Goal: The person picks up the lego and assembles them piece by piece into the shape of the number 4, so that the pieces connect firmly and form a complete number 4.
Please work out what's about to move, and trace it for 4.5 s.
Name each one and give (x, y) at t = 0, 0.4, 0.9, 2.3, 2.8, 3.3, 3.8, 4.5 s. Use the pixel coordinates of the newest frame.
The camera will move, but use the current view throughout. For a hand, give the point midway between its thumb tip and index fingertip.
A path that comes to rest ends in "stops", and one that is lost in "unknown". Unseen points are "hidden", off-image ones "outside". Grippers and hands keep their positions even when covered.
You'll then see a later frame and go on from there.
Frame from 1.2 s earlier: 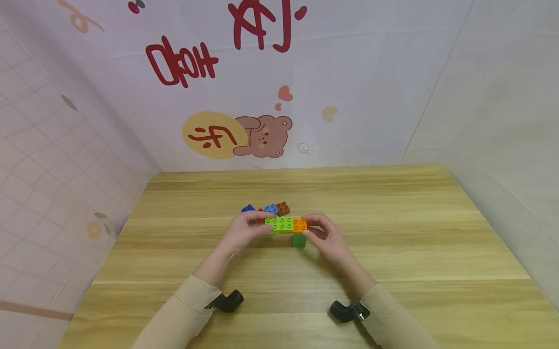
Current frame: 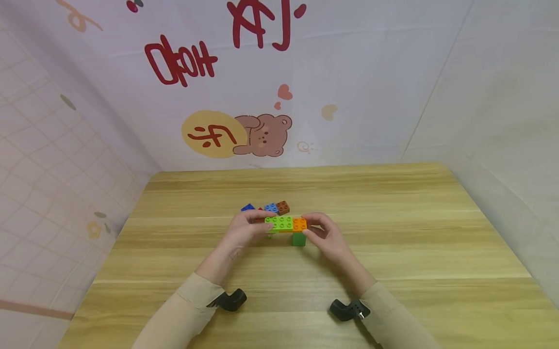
left hand: (275, 222) (275, 222) (276, 225) (275, 224) (267, 228) (269, 232) (271, 237) (269, 237)

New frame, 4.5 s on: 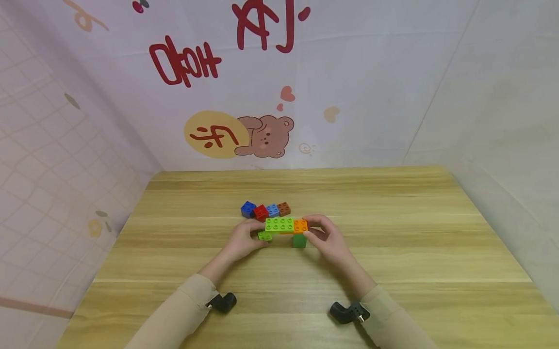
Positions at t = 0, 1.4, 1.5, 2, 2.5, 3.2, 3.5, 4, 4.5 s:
lime, orange and green lego assembly: (290, 228) (290, 228) (290, 228) (297, 232) (299, 239) stops
small lime green lego brick: (266, 236) (262, 221) (269, 221) (294, 222) (301, 225) stops
left hand: (270, 237) (267, 222) (273, 222) (299, 223) (307, 226) stops

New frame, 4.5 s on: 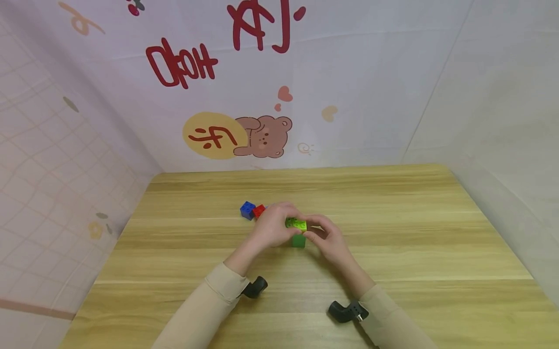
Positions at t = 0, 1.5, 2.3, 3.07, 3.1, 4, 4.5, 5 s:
lime, orange and green lego assembly: (298, 239) (298, 241) (288, 228) stops
left hand: (304, 227) (306, 225) (269, 204) (253, 203) (253, 203) (249, 208) (243, 208) (240, 198)

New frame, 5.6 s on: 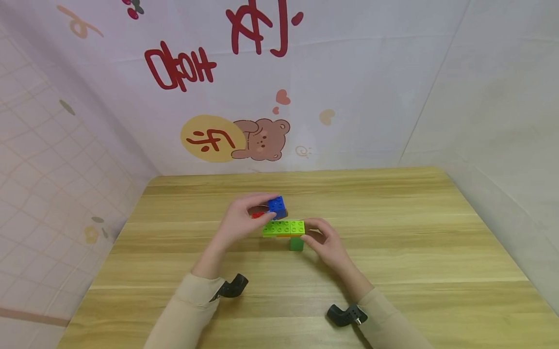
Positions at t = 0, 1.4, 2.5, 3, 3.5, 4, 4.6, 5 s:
lime, orange and green lego assembly: (286, 231) (294, 236) (295, 238) (295, 238) (295, 237) (295, 238) (295, 237) (287, 233)
dark blue lego brick: (277, 207) (297, 218) stops
left hand: (277, 207) (299, 219) (300, 222) (301, 222) (300, 222) (300, 222) (300, 220) (290, 213)

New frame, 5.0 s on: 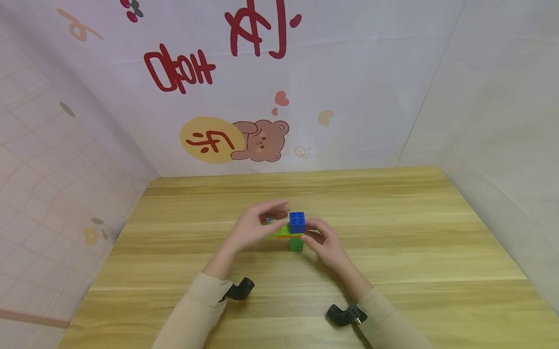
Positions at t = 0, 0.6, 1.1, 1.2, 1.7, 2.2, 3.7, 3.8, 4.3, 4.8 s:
left hand: (289, 213) (257, 206) (252, 208) (252, 209) (252, 212) (257, 214) (249, 211) (249, 210) (256, 209) (268, 219)
right hand: (302, 232) (302, 233) (301, 232) (301, 232) (302, 224) stops

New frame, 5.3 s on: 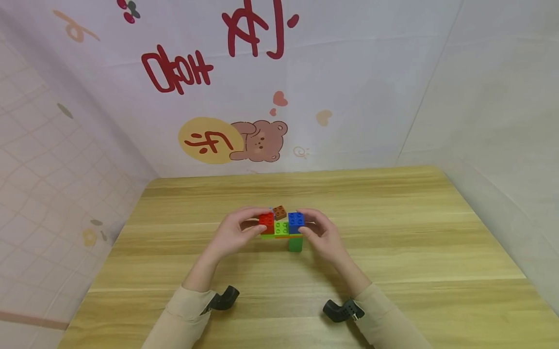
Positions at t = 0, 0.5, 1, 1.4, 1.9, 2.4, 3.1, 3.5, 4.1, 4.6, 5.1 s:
left hand: (269, 222) (271, 222) (272, 221) (271, 221) (271, 221) (271, 221) (270, 221) (260, 207) (263, 205) (269, 210) (269, 214)

